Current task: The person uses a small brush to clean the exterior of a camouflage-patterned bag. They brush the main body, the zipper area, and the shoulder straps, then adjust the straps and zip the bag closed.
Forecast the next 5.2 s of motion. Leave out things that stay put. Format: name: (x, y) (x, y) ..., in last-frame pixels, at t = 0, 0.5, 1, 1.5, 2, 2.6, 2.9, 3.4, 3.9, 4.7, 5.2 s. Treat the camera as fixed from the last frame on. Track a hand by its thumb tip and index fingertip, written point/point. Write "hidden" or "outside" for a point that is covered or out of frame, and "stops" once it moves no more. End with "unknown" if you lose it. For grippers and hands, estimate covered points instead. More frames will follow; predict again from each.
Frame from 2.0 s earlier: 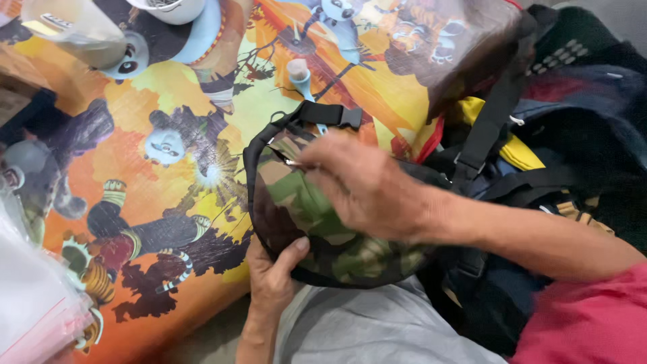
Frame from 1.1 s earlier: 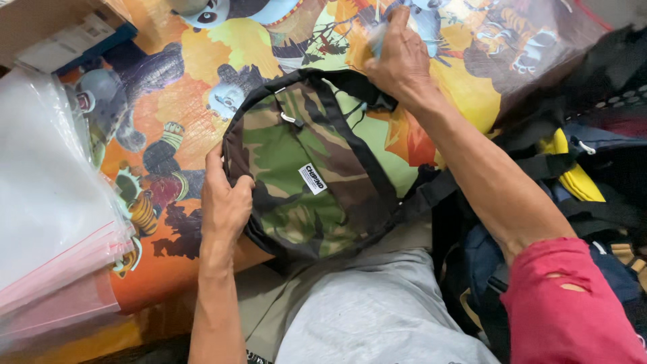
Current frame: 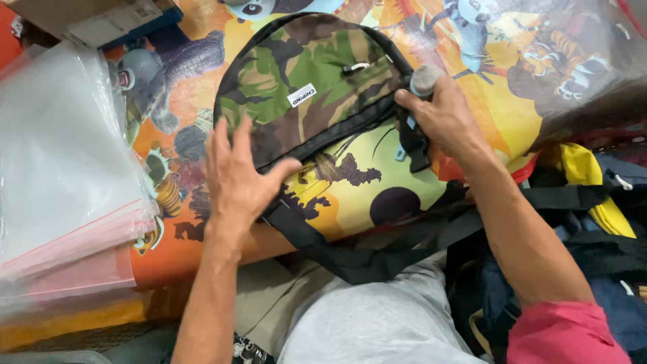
camouflage bag with black straps: (305, 89) (301, 100) (294, 103) (299, 99) stops
small light blue brush: (421, 91) (389, 119) (340, 95) (249, 141) (254, 104) (354, 2) (252, 105) (385, 45) stops
left hand: (299, 162)/(246, 115) (253, 173)/(244, 146) (247, 163)/(215, 139) (251, 166)/(216, 142) (256, 164)/(220, 133) (256, 164)/(216, 136) (256, 160)/(216, 133) (258, 162)/(217, 133) stops
right hand: (397, 92)/(402, 93) (379, 142)/(391, 106) (371, 109)/(358, 88) (277, 144)/(264, 139) (295, 114)/(279, 102) (394, 16)/(369, 7) (285, 115)/(268, 107) (398, 57)/(396, 39) (400, 53)/(397, 36) (398, 55)/(396, 38) (394, 50)/(395, 37)

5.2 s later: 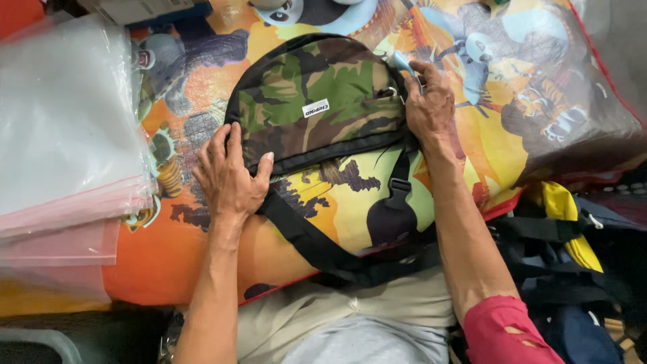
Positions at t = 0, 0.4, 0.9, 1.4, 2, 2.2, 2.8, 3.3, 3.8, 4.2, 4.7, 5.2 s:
camouflage bag with black straps: (318, 104) (318, 103) (316, 104) (316, 105) (315, 103) (314, 103) (307, 104) (314, 114) (313, 113) (308, 114) (305, 119) (315, 124)
small light blue brush: (406, 67) (405, 64) (405, 64) (405, 64) (404, 65) (404, 64) (395, 72) (250, 143) (387, 111) (323, 80) (415, 108) (313, 149)
left hand: (268, 157)/(237, 126) (267, 156)/(235, 126) (267, 157)/(235, 127) (266, 157)/(235, 129) (267, 156)/(235, 127) (267, 157)/(233, 125) (250, 161)/(228, 126) (262, 172)/(234, 138) (293, 161)/(276, 121) (289, 160)/(284, 148) (284, 166)/(268, 158) (264, 145)/(271, 136)
right hand: (407, 75)/(410, 64) (407, 75)/(410, 63) (408, 75)/(410, 64) (407, 74)/(410, 64) (410, 77)/(409, 62) (409, 76)/(408, 62) (404, 85)/(402, 72) (261, 153)/(244, 146) (403, 116)/(393, 110) (337, 81)/(325, 79) (420, 94)/(420, 96) (322, 157)/(319, 149)

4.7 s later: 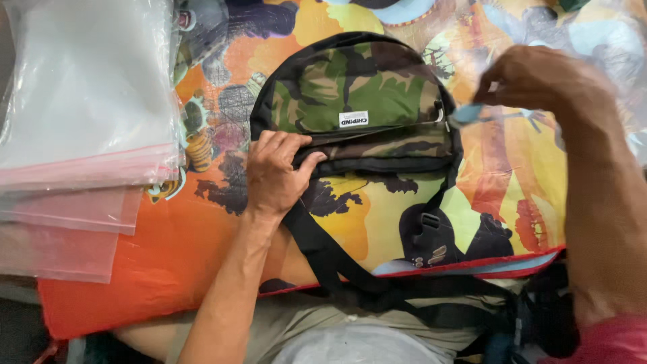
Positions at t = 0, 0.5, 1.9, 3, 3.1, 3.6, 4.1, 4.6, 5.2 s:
camouflage bag with black straps: (354, 107) (362, 114) (361, 122) (353, 116) (355, 116) (352, 114) (352, 114) (350, 118) (351, 122)
small light blue brush: (470, 111) (354, 140) (460, 175) (457, 41) (429, 44) (382, 88) (382, 88) (359, 74) (352, 19)
left hand: (323, 154)/(308, 143) (304, 130)/(313, 121) (311, 145)/(315, 131) (312, 156)/(273, 117) (316, 137)/(277, 117) (302, 89)/(283, 78) (313, 89)/(311, 91) (334, 127)/(313, 109) (332, 136)/(315, 119)
right hand: (480, 97)/(476, 99) (363, 150)/(359, 141) (468, 187)/(464, 175) (462, 52)/(463, 37) (438, 60)/(435, 46) (392, 101)/(385, 84) (391, 102)/(388, 83) (377, 90)/(361, 74) (379, 35)/(357, 21)

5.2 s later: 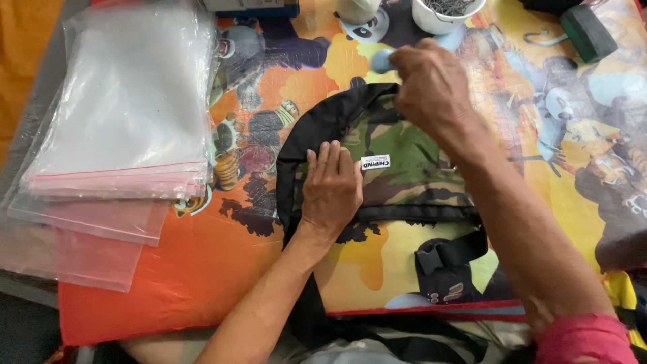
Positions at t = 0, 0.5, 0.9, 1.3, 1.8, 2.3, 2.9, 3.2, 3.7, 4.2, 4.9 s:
small light blue brush: (387, 61) (304, 141) (466, 70) (408, 69) (497, 110) (390, 76) (493, 190) (463, 142) (504, 143) (503, 202) (535, 189)
left hand: (359, 167)/(344, 149) (358, 166)/(339, 145) (362, 149)/(340, 129) (378, 96)/(376, 87) (383, 108)/(390, 103) (394, 112)/(380, 98) (390, 113)/(378, 101) (391, 114)/(379, 107) (392, 113)/(379, 104) (392, 113)/(382, 100) (395, 115)/(382, 109)
right hand: (412, 77)/(392, 63) (333, 147)/(305, 139) (473, 83)/(468, 71) (421, 72)/(408, 68) (517, 122)/(502, 108) (403, 78)/(397, 71) (505, 184)/(496, 187) (476, 145)/(467, 143) (514, 153)/(514, 141) (516, 206)/(509, 197) (539, 200)/(540, 187)

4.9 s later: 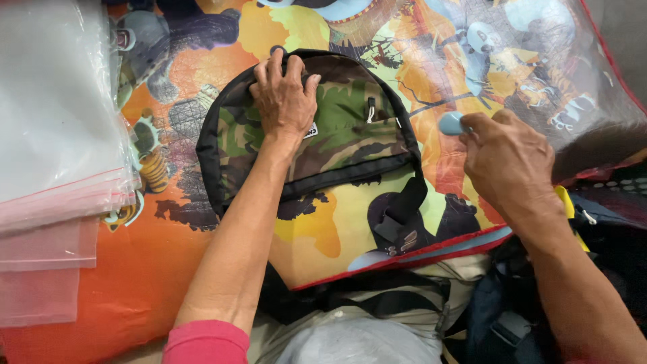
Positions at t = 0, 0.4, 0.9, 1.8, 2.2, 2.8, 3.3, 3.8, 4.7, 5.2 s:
small light blue brush: (458, 124) (391, 165) (360, 167) (351, 163) (383, 176) (462, 187) (266, 194) (370, 183) (264, 212) (469, 150)
left hand: (318, 78)/(303, 73) (318, 79)/(302, 74) (297, 106)/(299, 102) (297, 114)/(297, 102) (338, 193)/(326, 168) (319, 140)/(289, 150) (311, 135)/(307, 149) (323, 135)/(314, 149) (315, 132)/(308, 147) (324, 163)/(303, 158)
right hand: (463, 134)/(463, 122) (409, 177)/(397, 162) (375, 180)/(365, 165) (376, 179)/(362, 166) (376, 205)/(395, 184) (483, 201)/(469, 176) (282, 211)/(266, 191) (380, 200)/(379, 188) (282, 234)/(263, 214) (416, 167)/(450, 172)

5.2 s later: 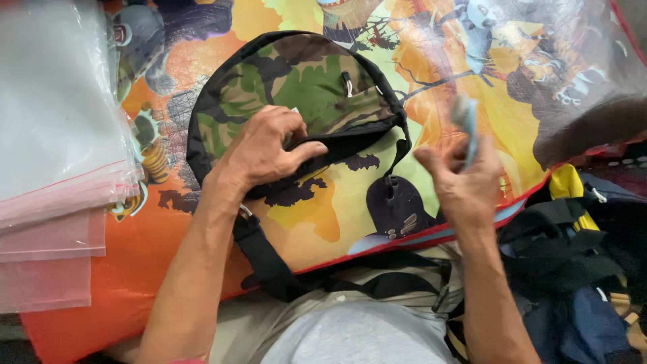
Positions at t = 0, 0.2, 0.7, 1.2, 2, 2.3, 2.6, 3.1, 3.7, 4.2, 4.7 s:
small light blue brush: (470, 129) (422, 138) (442, 145) (466, 103) (461, 114) (482, 142) (462, 131) (505, 123) (477, 122) (470, 138) (466, 175)
left hand: (321, 148)/(301, 144) (363, 138)/(349, 138) (395, 156)/(403, 133) (405, 126)/(421, 107) (404, 122)/(410, 128) (402, 121)/(408, 129) (404, 122)/(410, 128) (401, 122)/(409, 128) (444, 170)/(446, 142) (441, 146)/(445, 144) (438, 153)/(440, 161)
right hand: (415, 149)/(451, 153) (402, 157)/(420, 167) (419, 166)/(435, 172) (462, 128)/(480, 120) (473, 121)/(467, 113) (506, 138)/(492, 146) (482, 136)/(472, 140) (523, 126)/(517, 122) (454, 146)/(479, 140) (449, 151)/(463, 149) (479, 175)/(476, 175)

